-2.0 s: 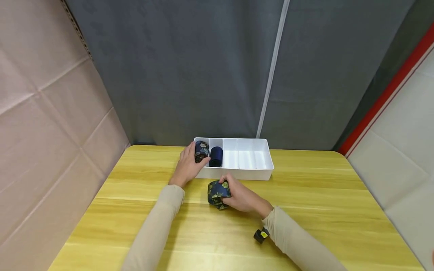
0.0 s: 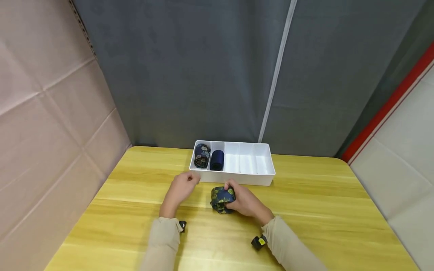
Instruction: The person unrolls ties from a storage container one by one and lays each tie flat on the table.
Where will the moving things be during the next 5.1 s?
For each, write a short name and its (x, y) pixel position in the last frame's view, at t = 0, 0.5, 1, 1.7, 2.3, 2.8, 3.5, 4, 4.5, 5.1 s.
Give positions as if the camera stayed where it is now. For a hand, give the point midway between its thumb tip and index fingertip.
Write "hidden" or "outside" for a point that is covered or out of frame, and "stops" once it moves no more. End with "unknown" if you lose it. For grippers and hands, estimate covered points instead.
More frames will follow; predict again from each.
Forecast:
navy tie with yellow-green floral pattern: (222, 199) (223, 200) (223, 199) (223, 200) (224, 201) (226, 201) (227, 202) (229, 203) (230, 203) (232, 204)
left hand: (196, 181) (207, 199) (209, 201) (209, 204) stops

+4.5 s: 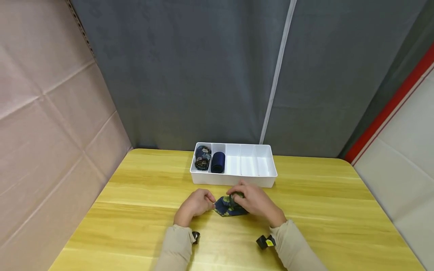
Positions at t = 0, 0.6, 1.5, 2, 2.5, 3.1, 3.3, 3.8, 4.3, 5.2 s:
navy tie with yellow-green floral pattern: (231, 205) (234, 207) (237, 206) (238, 207) (239, 207) (241, 207) (243, 207) (245, 205) (246, 205) (251, 205)
right hand: (231, 197) (233, 197) (244, 197) (245, 204) (248, 202) (253, 203) (256, 203) (259, 200) (260, 198) (270, 195)

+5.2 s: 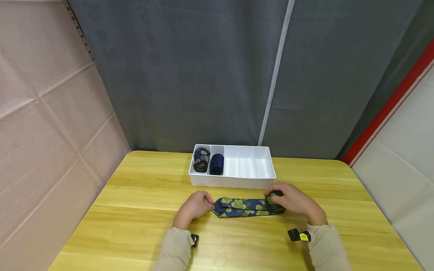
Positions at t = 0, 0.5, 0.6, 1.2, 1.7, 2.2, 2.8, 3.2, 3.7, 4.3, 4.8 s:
navy tie with yellow-green floral pattern: (250, 207) (252, 207) (252, 207) (256, 207) (258, 207) (259, 207) (263, 206) (266, 206) (268, 206) stops
right hand: (269, 197) (273, 197) (274, 197) (283, 197) (287, 198) (286, 198) (295, 197) (306, 196) (310, 197) (317, 196) (316, 197)

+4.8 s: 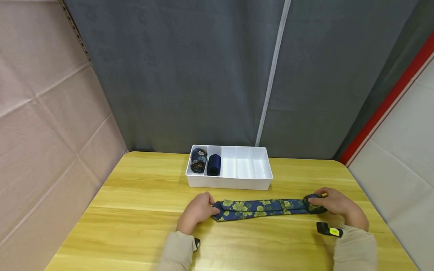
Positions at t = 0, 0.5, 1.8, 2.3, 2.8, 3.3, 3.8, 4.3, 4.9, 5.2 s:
navy tie with yellow-green floral pattern: (268, 208) (268, 209) (230, 195) (196, 196) (183, 203) (183, 203) stops
left hand: (215, 211) (215, 212) (169, 189) (136, 186) (122, 189) (124, 193) (124, 191) (155, 191) (160, 197) (160, 198)
right hand: (314, 197) (314, 197) (282, 188) (249, 192) (234, 199) (232, 201) (232, 199) (229, 200) (228, 204) (231, 202)

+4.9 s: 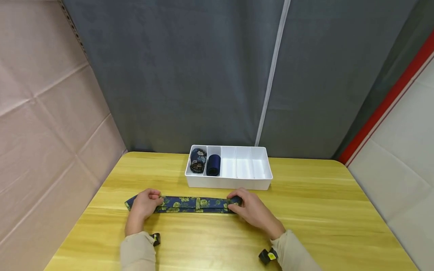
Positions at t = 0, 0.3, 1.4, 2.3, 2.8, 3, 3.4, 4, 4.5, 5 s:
navy tie with yellow-green floral pattern: (185, 204) (186, 204) (191, 204) (194, 204) (197, 205) (197, 204) (199, 205) (202, 205) (204, 205) (206, 205)
right hand: (228, 204) (231, 203) (244, 199) (250, 201) (254, 203) (255, 204) (259, 205) (264, 205) (271, 205) (276, 203)

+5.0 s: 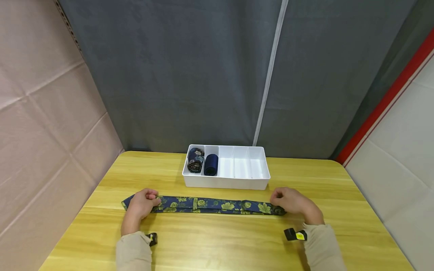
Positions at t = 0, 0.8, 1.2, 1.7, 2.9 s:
navy tie with yellow-green floral pattern: (203, 205) (207, 205) (209, 205) (212, 205) (217, 206)
right hand: (273, 203) (278, 205) (286, 205) (287, 206) (300, 206)

